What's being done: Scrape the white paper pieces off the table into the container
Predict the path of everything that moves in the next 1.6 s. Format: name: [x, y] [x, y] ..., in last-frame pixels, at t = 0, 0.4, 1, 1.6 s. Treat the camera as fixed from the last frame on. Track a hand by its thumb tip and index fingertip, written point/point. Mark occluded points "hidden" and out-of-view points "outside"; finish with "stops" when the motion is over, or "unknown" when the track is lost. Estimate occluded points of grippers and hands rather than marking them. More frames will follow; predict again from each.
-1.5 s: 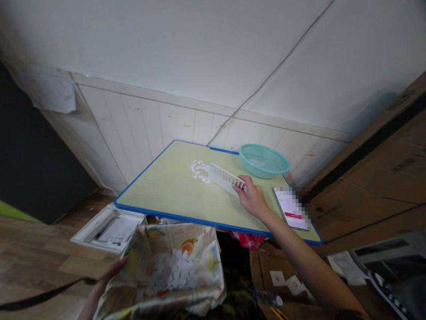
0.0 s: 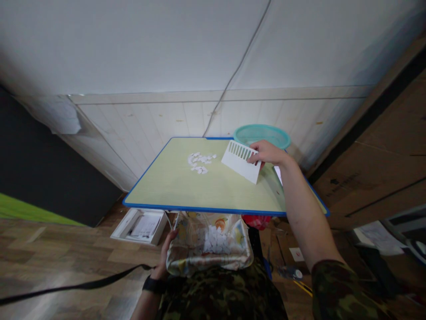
white slotted plastic scraper: [242, 161] [237, 161] [229, 161] [229, 163]
left hand: [176, 231]/[179, 231] [178, 234]/[178, 231] [180, 241]/[177, 233] [178, 241]/[176, 233]
right hand: [247, 163]/[248, 159] [245, 162]/[246, 158] [234, 161]/[240, 158] [234, 160]/[239, 156]

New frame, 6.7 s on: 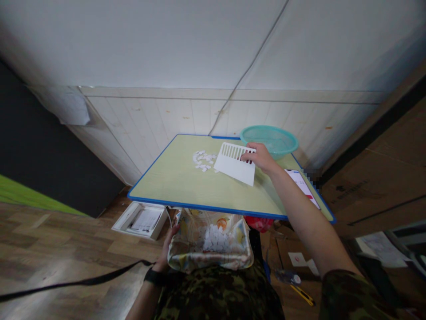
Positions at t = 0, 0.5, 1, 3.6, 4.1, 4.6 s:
white slotted plastic scraper: [236, 164] [239, 162] [235, 167] [239, 170] [237, 172] [236, 176]
small white paper piece: hidden [217, 171] [209, 178] [212, 184] [208, 186] [208, 198]
right hand: [242, 158]/[246, 156] [245, 157]/[249, 155] [241, 161]/[246, 158] [245, 165]/[248, 160] [243, 167]/[247, 162] [241, 171]/[243, 166]

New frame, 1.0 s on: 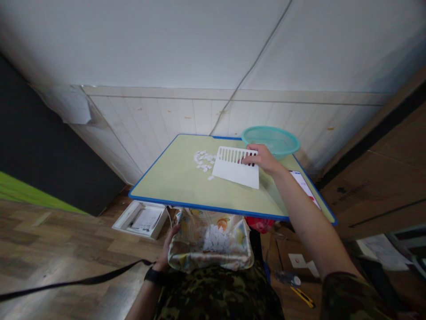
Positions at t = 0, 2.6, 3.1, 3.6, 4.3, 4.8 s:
white slotted plastic scraper: [236, 167] [240, 170] [238, 172] [238, 177] stops
small white paper piece: [210, 178] [213, 184] [210, 186] [210, 198] [212, 203] [212, 204]
right hand: [243, 161]/[247, 159] [247, 165]/[250, 161] [245, 168]/[248, 163] [243, 171]/[245, 166] stops

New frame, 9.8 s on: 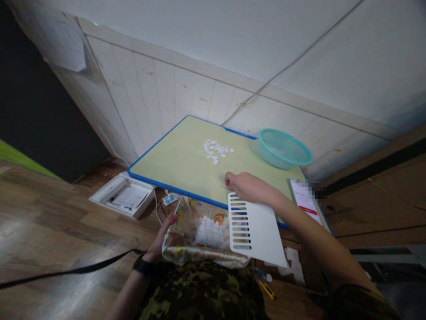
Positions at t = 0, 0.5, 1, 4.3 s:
white slotted plastic scraper: [256, 228] [254, 212] [253, 198] [250, 202]
right hand: [232, 186]/[228, 186] [234, 173]/[237, 178] [247, 163]/[246, 164] [241, 159]/[244, 172]

